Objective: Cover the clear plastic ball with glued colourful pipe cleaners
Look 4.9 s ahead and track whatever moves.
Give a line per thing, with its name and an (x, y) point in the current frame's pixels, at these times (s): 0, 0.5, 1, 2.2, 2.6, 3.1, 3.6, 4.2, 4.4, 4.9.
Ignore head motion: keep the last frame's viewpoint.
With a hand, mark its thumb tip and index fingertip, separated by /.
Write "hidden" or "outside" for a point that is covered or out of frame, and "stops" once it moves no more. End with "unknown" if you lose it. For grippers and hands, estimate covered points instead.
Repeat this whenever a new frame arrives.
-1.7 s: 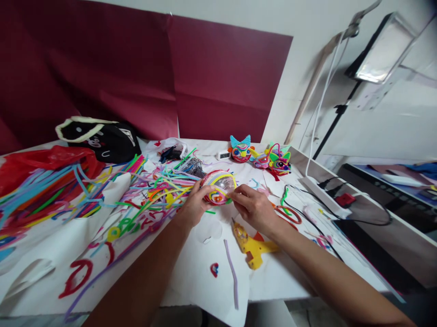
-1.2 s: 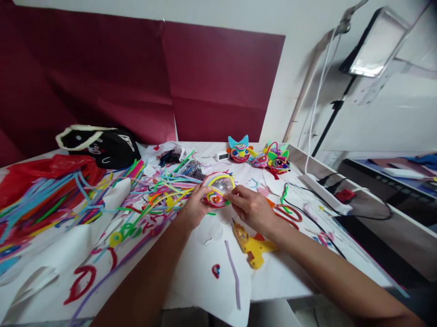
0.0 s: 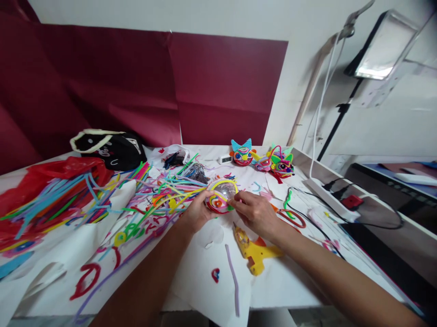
right hand: (237, 205)/(228, 205) (238, 206)/(228, 206) (242, 206)/(228, 205) (245, 209)/(233, 209) (245, 210)/(234, 207) (244, 210)/(233, 209) (241, 214)/(233, 210) stops

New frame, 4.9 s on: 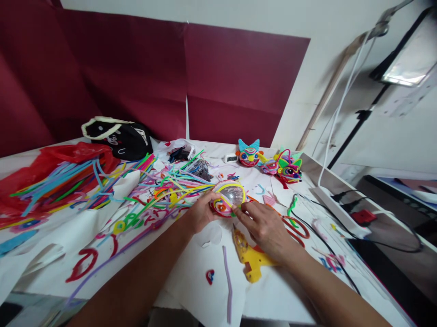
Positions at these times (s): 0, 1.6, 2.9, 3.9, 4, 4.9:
right hand: (242, 217)/(234, 211) (239, 217)/(232, 210) (243, 213)/(232, 207) (240, 204)/(238, 205) (240, 204)/(240, 203) (242, 203)/(242, 204)

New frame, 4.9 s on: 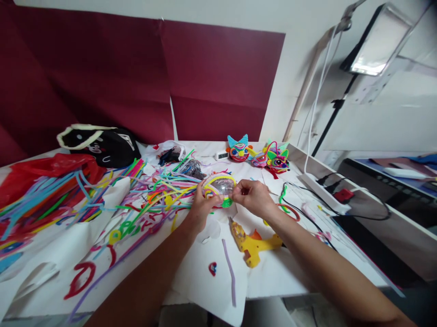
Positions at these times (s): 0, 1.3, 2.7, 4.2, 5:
yellow hot glue gun: (249, 244) (249, 244) (249, 245) (255, 208) (254, 209)
right hand: (235, 197)/(235, 198) (226, 191)/(228, 193) (270, 248)/(255, 235) (259, 216)/(253, 210) (258, 216)/(256, 214)

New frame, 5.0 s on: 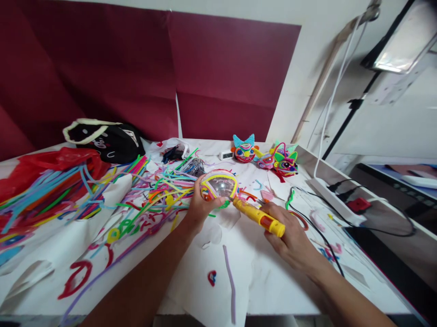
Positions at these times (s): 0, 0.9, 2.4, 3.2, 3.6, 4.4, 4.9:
yellow hot glue gun: (260, 217) (263, 216) (265, 215) (267, 213) (269, 211) (267, 216) (262, 221)
right hand: (264, 225)/(261, 223) (267, 223)/(265, 221) (269, 220)/(266, 219) (271, 219)/(270, 219) (272, 217)/(271, 218) (269, 222)/(268, 221) (266, 226)/(265, 227)

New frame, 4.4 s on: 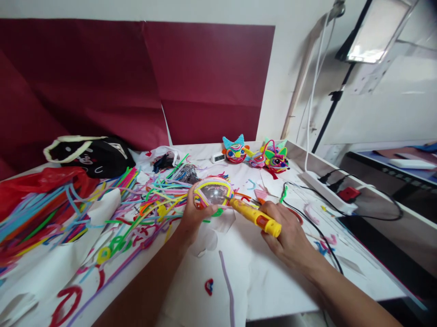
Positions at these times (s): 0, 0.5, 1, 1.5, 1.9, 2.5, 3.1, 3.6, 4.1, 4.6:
clear plastic ball decorated with pipe cleaners: (213, 195) (213, 195) (211, 194) (202, 192) (204, 191) (206, 194) stops
yellow hot glue gun: (257, 218) (253, 224) (259, 224) (261, 246) (261, 253) stops
left hand: (217, 206)/(200, 182) (217, 205)/(199, 182) (214, 203)/(202, 185) (204, 197)/(197, 186) (205, 198)/(197, 184) (211, 201)/(196, 183) (213, 203)/(196, 182) stops
right hand: (260, 223)/(259, 222) (258, 228)/(257, 228) (260, 228)/(254, 221) (267, 244)/(257, 237) (273, 251)/(259, 243) (223, 201)/(224, 202) (222, 200)/(223, 202) (218, 197)/(220, 199) (221, 197)/(222, 196) (226, 194)/(223, 195)

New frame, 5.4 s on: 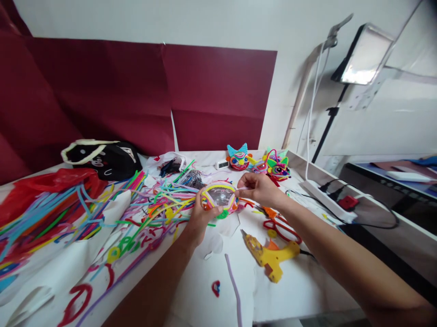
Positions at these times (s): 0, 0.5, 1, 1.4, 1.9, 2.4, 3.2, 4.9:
clear plastic ball decorated with pipe cleaners: (220, 198) (220, 199) (221, 198) (217, 196) (211, 194) (208, 194) (209, 194) (200, 193)
left hand: (223, 208)/(208, 186) (223, 209)/(210, 187) (222, 207)/(209, 187) (217, 203)/(205, 185) (219, 201)/(201, 185) (214, 200)/(198, 186) (214, 200)/(198, 185) (209, 196)/(187, 186)
right hand: (234, 196)/(240, 191) (234, 196)/(241, 193) (230, 197)/(241, 194) (226, 194)/(236, 194) (220, 194)/(230, 194) (225, 192)/(227, 192) (223, 191)/(229, 193) (216, 193)/(219, 195)

